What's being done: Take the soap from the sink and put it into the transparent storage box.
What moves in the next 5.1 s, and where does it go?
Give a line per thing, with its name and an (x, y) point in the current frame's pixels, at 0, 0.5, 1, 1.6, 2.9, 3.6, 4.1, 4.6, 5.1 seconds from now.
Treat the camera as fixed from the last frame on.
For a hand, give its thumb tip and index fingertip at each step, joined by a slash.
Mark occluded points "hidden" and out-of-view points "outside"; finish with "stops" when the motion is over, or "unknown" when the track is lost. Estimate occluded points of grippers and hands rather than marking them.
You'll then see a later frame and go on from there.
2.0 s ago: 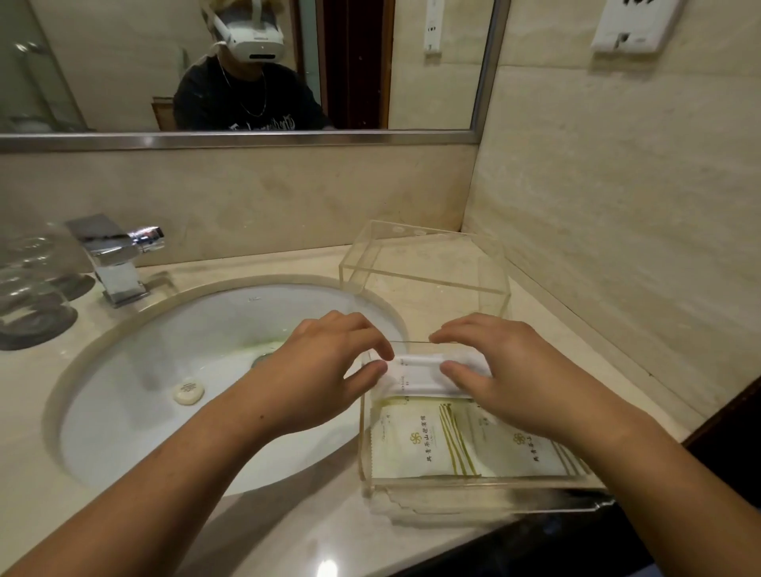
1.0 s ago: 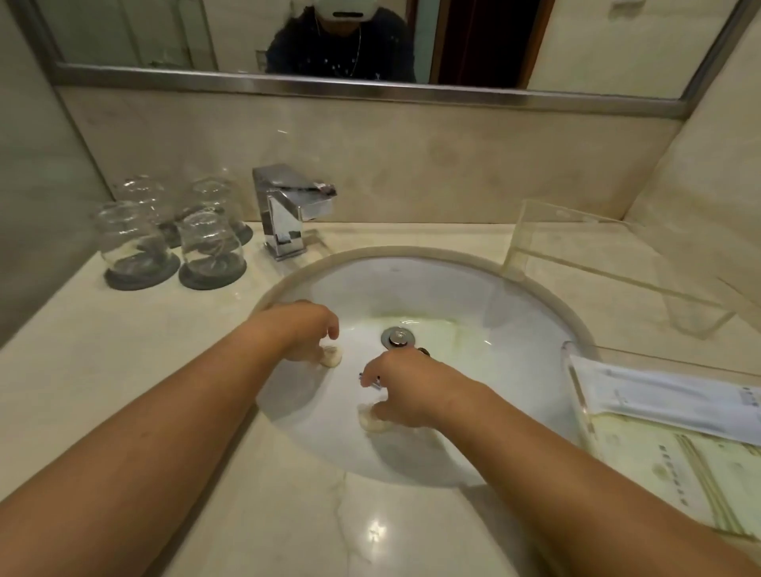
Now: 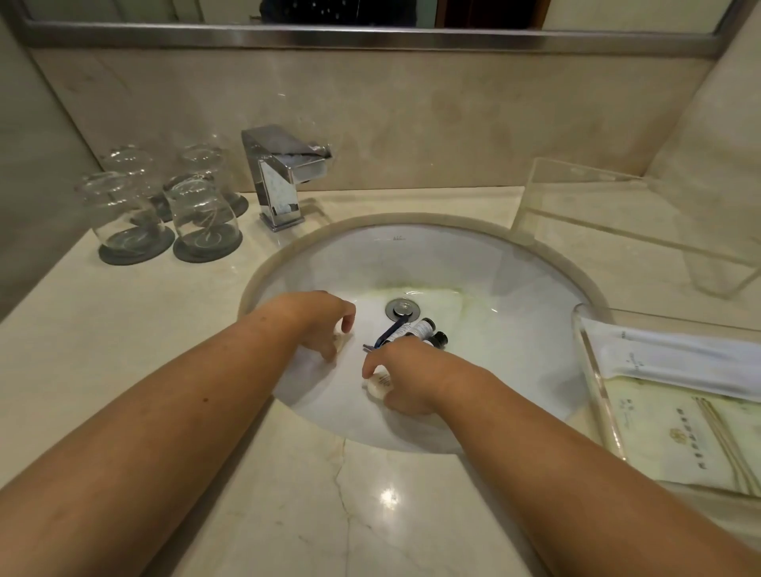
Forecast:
small round wrapped soap: (338, 340) (391, 294) (608, 339) outside outside outside outside outside outside
small round wrapped soap: (379, 384) (449, 329) (695, 367) outside outside outside outside stops
left hand: (334, 361)/(344, 329) (400, 314)/(413, 274) (617, 371)/(649, 320) outside outside outside outside outside outside
right hand: (374, 384)/(361, 372) (445, 355)/(445, 306) (702, 415)/(700, 343) outside outside outside outside outside outside

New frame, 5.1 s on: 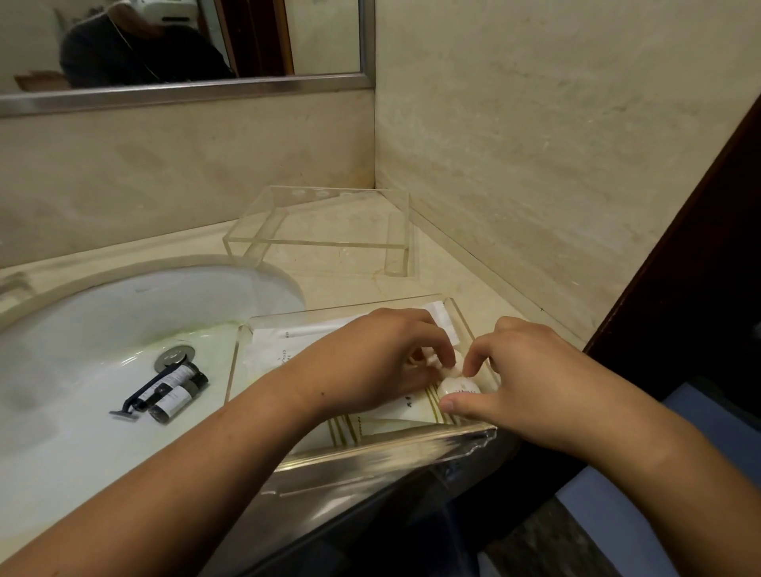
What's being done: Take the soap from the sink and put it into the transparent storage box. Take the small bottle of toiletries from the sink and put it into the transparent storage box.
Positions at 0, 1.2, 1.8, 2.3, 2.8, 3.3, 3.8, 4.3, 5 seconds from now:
small dark bottle with white label: (174, 378) (174, 378) (174, 378) (174, 378) (174, 378) (177, 390) (182, 401) (183, 342) (269, 370)
small dark bottle with white label: (177, 397) (177, 397) (177, 397) (177, 397) (177, 397) (184, 410) (188, 417) (148, 326) (347, 345)
left hand: (445, 375)/(458, 363) (410, 392)/(426, 358) (253, 332)/(281, 299) (100, 359)/(121, 329) (119, 396)/(137, 387) (151, 395)/(148, 392) (152, 414)/(146, 408) (140, 358)/(136, 354) (205, 396)/(209, 386)
right hand: (431, 404)/(455, 372) (444, 357)/(453, 344) (301, 318)/(292, 282) (125, 364)/(130, 336) (165, 389)/(153, 384) (188, 404)/(186, 396) (169, 429)/(183, 406) (110, 340)/(136, 320) (344, 360)/(328, 343)

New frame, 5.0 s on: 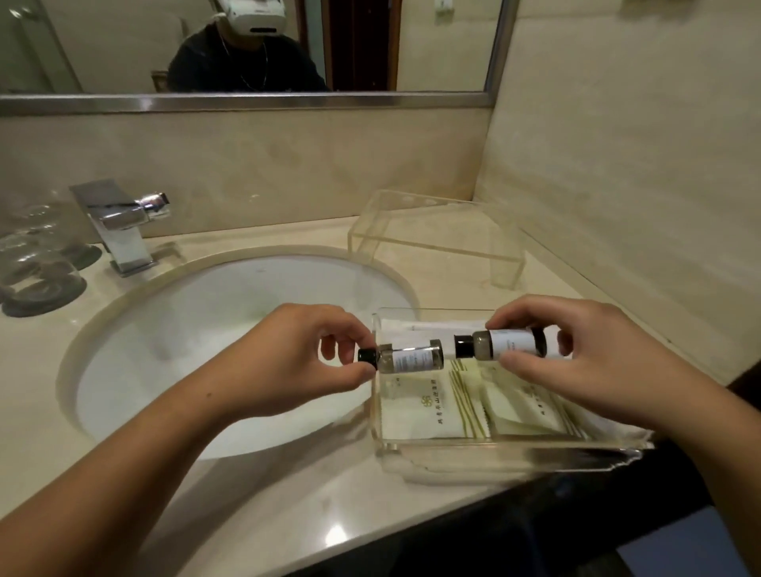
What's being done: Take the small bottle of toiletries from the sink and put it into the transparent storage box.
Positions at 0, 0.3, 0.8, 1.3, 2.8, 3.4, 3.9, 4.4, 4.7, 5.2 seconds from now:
small dark bottle with white label: (403, 357) (423, 400) (427, 406) (431, 422) stops
small dark bottle with white label: (503, 344) (524, 395) (520, 412) (519, 421) hidden hidden hidden hidden hidden (512, 422)
blue disposable razor: (256, 363) (256, 363) (256, 363) (256, 363) (256, 363) (256, 363) (252, 365) (265, 334) (294, 305) (409, 309)
small white tube with black cap: (265, 364) (265, 364) (265, 364) (265, 364) (265, 364) (265, 364) (273, 375) (262, 318) (309, 287) (450, 292)
left hand: (371, 370)/(373, 361) (398, 408)/(397, 397) (418, 408)/(420, 384) (432, 421)/(432, 409) (240, 346)/(247, 326) (246, 367)/(242, 365) (240, 373)/(237, 369) (261, 338)/(253, 343) (279, 310)/(280, 311) (388, 314)/(387, 313)
right hand: (505, 357)/(491, 339) (525, 411)/(519, 390) (519, 424)/(509, 406) (518, 428)/(502, 412) (265, 334)/(264, 323) (274, 360)/(263, 358) (281, 367)/(271, 358) (268, 315)/(273, 315) (302, 284)/(303, 289) (444, 297)/(426, 265)

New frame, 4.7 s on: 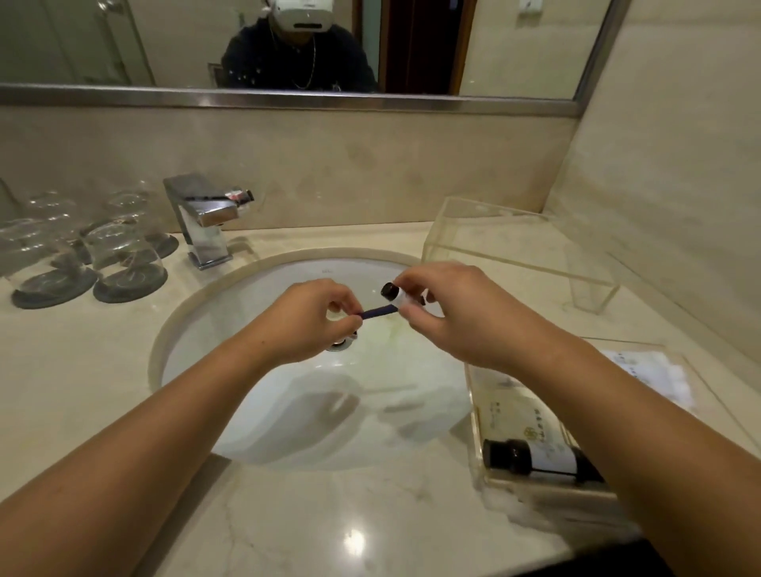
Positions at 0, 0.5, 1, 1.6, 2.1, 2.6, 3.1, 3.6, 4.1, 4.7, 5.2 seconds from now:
small round wrapped soap: (677, 414) (677, 414) (677, 414) (677, 414) (677, 414) (677, 414) (661, 407) (595, 340) (586, 330) (577, 311) hidden
small round wrapped soap: hidden hidden hidden hidden hidden (743, 471) (709, 456) (611, 371) (596, 355) (585, 333) hidden
small dark bottle with white label: (537, 459) (537, 459) (537, 459) (537, 459) (537, 459) (537, 459) (495, 428) (449, 333) (449, 318) (449, 301) (459, 284)
small dark bottle with white label: hidden (636, 472) (636, 472) (636, 472) (636, 472) (636, 472) (602, 446) (527, 354) (518, 338) (513, 318) (516, 298)
blue disposable razor: (375, 313) (512, 332) (525, 380) (536, 391) (538, 392) (538, 392) (525, 373) (480, 297) (477, 286) (474, 271) (482, 258)
small white tube with black cap: (402, 299) (568, 320) (571, 398) (529, 412) (538, 429) (538, 429) (518, 407) (468, 319) (464, 305) (462, 288) (474, 273)
transparent storage box tray with packets: (594, 422) (594, 422) (594, 422) (594, 422) (594, 422) (594, 422) (573, 406) (516, 328) (512, 317) (507, 301) (514, 279)
left hand: (360, 317)/(360, 318) (490, 336)/(487, 334) (520, 380)/(518, 377) (509, 387)/(507, 386) (491, 360)/(495, 337) (516, 423)/(500, 362) (550, 471)/(499, 328) (472, 364)/(452, 263) (464, 339)/(455, 257) (461, 319)/(450, 248) (467, 297)/(472, 267)
right hand: (399, 296)/(396, 300) (570, 327)/(544, 290) (564, 408)/(555, 389) (528, 417)/(509, 392) (651, 417)/(639, 400) (692, 461)/(693, 400) (655, 497)/(687, 362) (558, 393)/(605, 296) (542, 369)/(589, 287) (538, 341)/(575, 273) (538, 321)/(553, 280)

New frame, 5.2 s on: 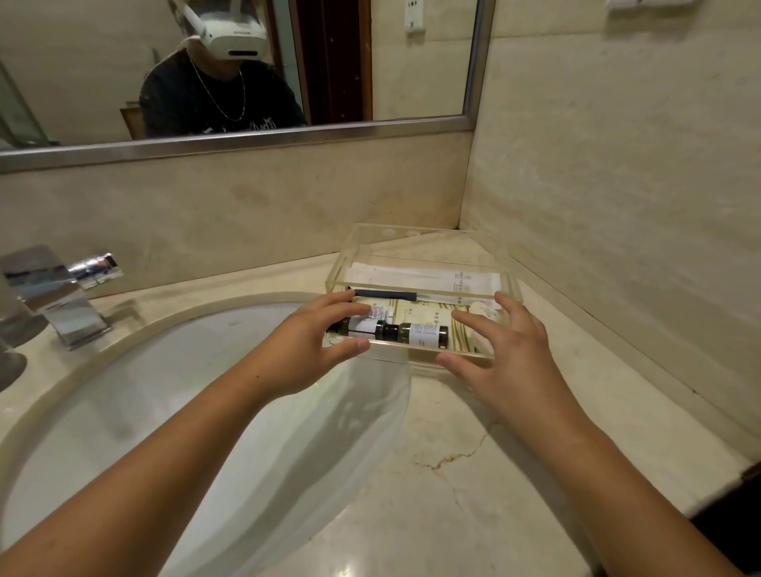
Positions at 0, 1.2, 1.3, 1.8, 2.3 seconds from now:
small dark bottle with white label: (360, 326) (368, 288) (369, 287) (372, 277) (381, 283)
small dark bottle with white label: (417, 334) (421, 291) (423, 290) (424, 281) (435, 283)
blue disposable razor: (382, 294) (388, 259) stops
small white tube with black cap: (375, 312) (378, 273) (379, 273) (379, 266) (385, 271)
transparent storage box tray with packets: (416, 312) (421, 274) (422, 273) (424, 267) (428, 272)
left hand: (366, 341)/(372, 305) (379, 294)/(345, 262) (380, 294)/(345, 263) (366, 288)/(344, 268) (342, 297)/(352, 275)
right hand: (440, 357)/(453, 309) (441, 311)/(437, 305) (440, 313)/(443, 302) (444, 303)/(461, 306) (439, 286)/(456, 287)

